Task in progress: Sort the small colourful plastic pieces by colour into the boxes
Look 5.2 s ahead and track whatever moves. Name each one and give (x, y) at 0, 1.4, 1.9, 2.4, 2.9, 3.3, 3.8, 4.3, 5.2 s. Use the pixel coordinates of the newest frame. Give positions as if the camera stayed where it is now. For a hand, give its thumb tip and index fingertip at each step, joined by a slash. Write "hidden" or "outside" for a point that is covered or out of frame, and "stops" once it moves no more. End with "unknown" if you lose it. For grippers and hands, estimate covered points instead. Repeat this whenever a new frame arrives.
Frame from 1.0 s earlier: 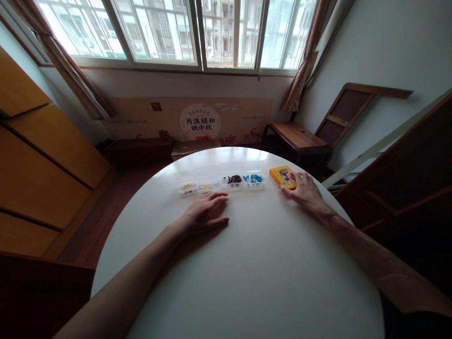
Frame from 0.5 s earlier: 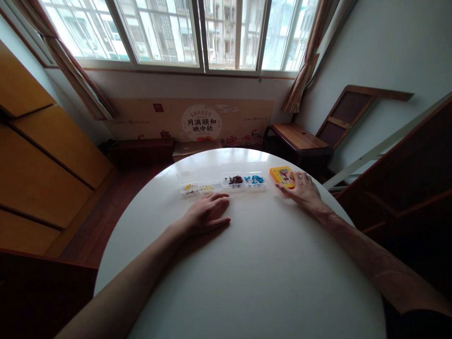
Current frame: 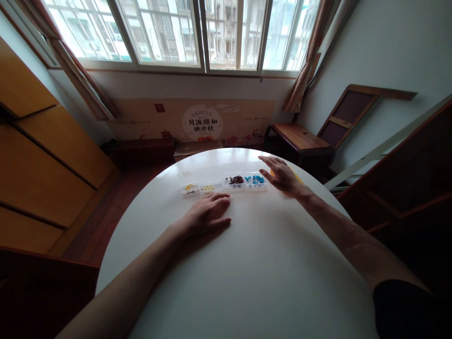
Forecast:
clear box of blue pieces: (255, 181) (256, 180) (287, 170) (288, 173) stops
clear box for dark pieces: (234, 181) (234, 181) (234, 181) (234, 181) (234, 181) (232, 181) (235, 182) (241, 187) (267, 179)
dark brown plastic pieces: (237, 180) (237, 180) (237, 180) (237, 180) (237, 180) (234, 181) (236, 183) (243, 187) hidden
left hand: (230, 221)/(232, 205) (230, 221)/(233, 206) (231, 221)/(233, 205) (231, 221)/(233, 206) (230, 220)/(232, 205) (229, 215)/(230, 201) (228, 210)/(229, 189) (228, 210)/(230, 189) (227, 211)/(228, 194)
right hand: (261, 171)/(257, 158) (258, 186)/(254, 177) (281, 167)/(288, 160) (280, 171)/(291, 161) (238, 173)/(233, 162) (237, 185)/(235, 182) (237, 188)/(238, 183) (239, 191)/(241, 182) (260, 191)/(259, 178)

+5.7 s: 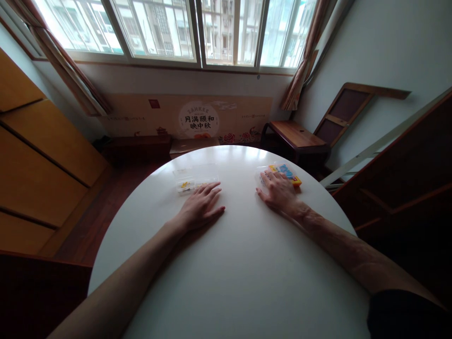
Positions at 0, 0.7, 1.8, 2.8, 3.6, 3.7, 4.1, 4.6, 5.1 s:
clear box for pale yellow pieces: hidden (209, 184) (220, 194) (224, 196) (273, 170) stops
pale yellow plastic pieces: hidden hidden (217, 199) (221, 201) (277, 173) hidden hidden hidden hidden
left hand: (224, 208)/(225, 192) (217, 200)/(218, 188) (222, 203)/(216, 178) (219, 203)/(219, 198) (216, 203)/(219, 194) (216, 203)/(219, 194) (217, 202)/(219, 195) (217, 202)/(219, 195) (195, 187)/(182, 162)
right hand: (258, 188)/(258, 174) (236, 199)/(229, 188) (236, 205)/(234, 176) (232, 208)/(231, 197) (270, 172)/(277, 166) (269, 174)/(278, 167) (268, 176)/(271, 165) (268, 176)/(270, 168) (242, 206)/(233, 195)

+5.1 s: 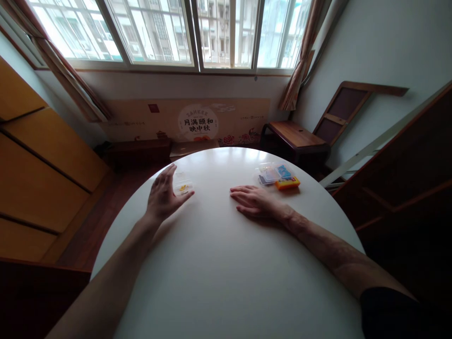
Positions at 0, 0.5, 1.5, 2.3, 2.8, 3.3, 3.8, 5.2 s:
clear box for deep yellow pieces: (184, 188) (186, 187) (223, 200) (272, 163) (278, 169) (275, 171) stops
left hand: (192, 190)/(178, 166) (189, 188)/(187, 186) (217, 209)/(215, 196) (222, 215)/(223, 201) (222, 216)/(224, 202) (222, 215)/(225, 201) (230, 231)/(231, 197) (231, 236)/(231, 201)
right hand: (239, 209)/(229, 197) (239, 208)/(230, 197) (236, 212)/(230, 189) (276, 171)/(275, 159) (284, 172)/(280, 160) (279, 178)/(274, 169) (245, 220)/(237, 193) (244, 223)/(237, 198)

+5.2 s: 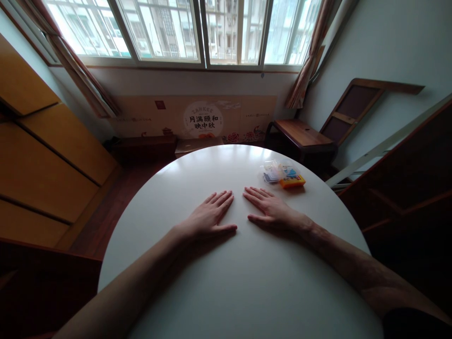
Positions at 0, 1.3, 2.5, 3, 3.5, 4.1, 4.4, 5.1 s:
clear box for deep yellow pieces: (279, 169) (276, 169) (225, 197) (224, 192) (218, 187) (220, 188) (214, 183) (195, 180)
deep yellow plastic pieces: hidden hidden hidden (224, 195) (212, 191) (219, 196) stops
left hand: (235, 230)/(236, 196) (226, 205)/(227, 194) (226, 202)/(224, 197) (220, 197)/(221, 188) (211, 195)/(217, 180) (213, 198)/(226, 186) (209, 192)/(211, 177) (193, 186)/(189, 177)
right hand: (249, 219)/(242, 194) (268, 174)/(267, 161) (232, 202)/(226, 195) (238, 189)/(230, 181) (229, 187)/(224, 180) (229, 181)/(227, 182) (223, 173)/(225, 174) (234, 180)/(230, 172)

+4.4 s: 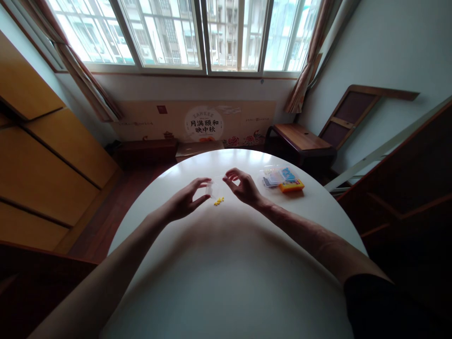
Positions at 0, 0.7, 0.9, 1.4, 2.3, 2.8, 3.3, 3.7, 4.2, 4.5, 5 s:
clear box for pale yellow pieces: (273, 174) (273, 174) (273, 175) (274, 175) (242, 193) (227, 188) (223, 188) (221, 188) (221, 187) (222, 187) (222, 177)
clear box for deep yellow pieces: (215, 188) (197, 185) (199, 184) stops
pale yellow plastic pieces: hidden hidden hidden hidden (233, 188) hidden hidden hidden (219, 207) stops
left hand: (210, 196)/(212, 182) (194, 190)/(191, 181) (195, 191)/(192, 182) (198, 189)/(196, 181) (230, 192)/(230, 185) (228, 192)/(227, 184) (224, 195)/(223, 185) (215, 201)/(220, 178) (214, 200)/(224, 180) (217, 202)/(228, 187) (215, 190)/(215, 166)
right hand: (224, 178)/(226, 179) (234, 184)/(231, 177) (251, 182)/(248, 175) (272, 182)/(268, 166) (244, 210)/(234, 179) (232, 195)/(226, 184) (231, 190)/(224, 187) (235, 191)/(229, 183) (237, 186)/(231, 182) (237, 186)/(231, 184) (233, 175)/(231, 175)

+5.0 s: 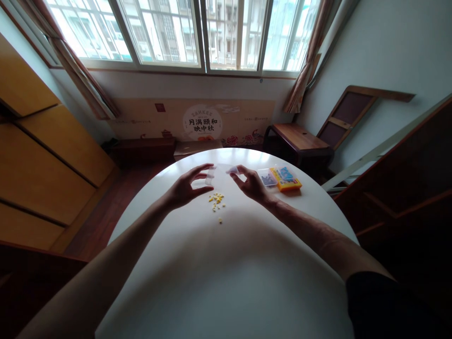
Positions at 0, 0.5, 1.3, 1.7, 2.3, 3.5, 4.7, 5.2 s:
clear box for dark pieces: (268, 179) (268, 179) (268, 179) (260, 180) (208, 197) (204, 194) (207, 195) (207, 189)
dark brown plastic pieces: (268, 180) hidden hidden (262, 181) (220, 201) (216, 200) (219, 205) (218, 205)
left hand: (213, 189)/(213, 165) (202, 188)/(203, 181) (205, 193)/(209, 186) (203, 190)/(204, 180) (214, 194)/(217, 186) (212, 194)/(209, 184) (212, 207)/(222, 187) (212, 201)/(213, 178)
right hand: (232, 174)/(230, 174) (228, 165)/(225, 167) (250, 177)/(247, 163) (262, 191)/(252, 170) (224, 213)/(207, 185) (222, 192)/(218, 183) (233, 191)/(231, 187) (231, 185)/(230, 184)

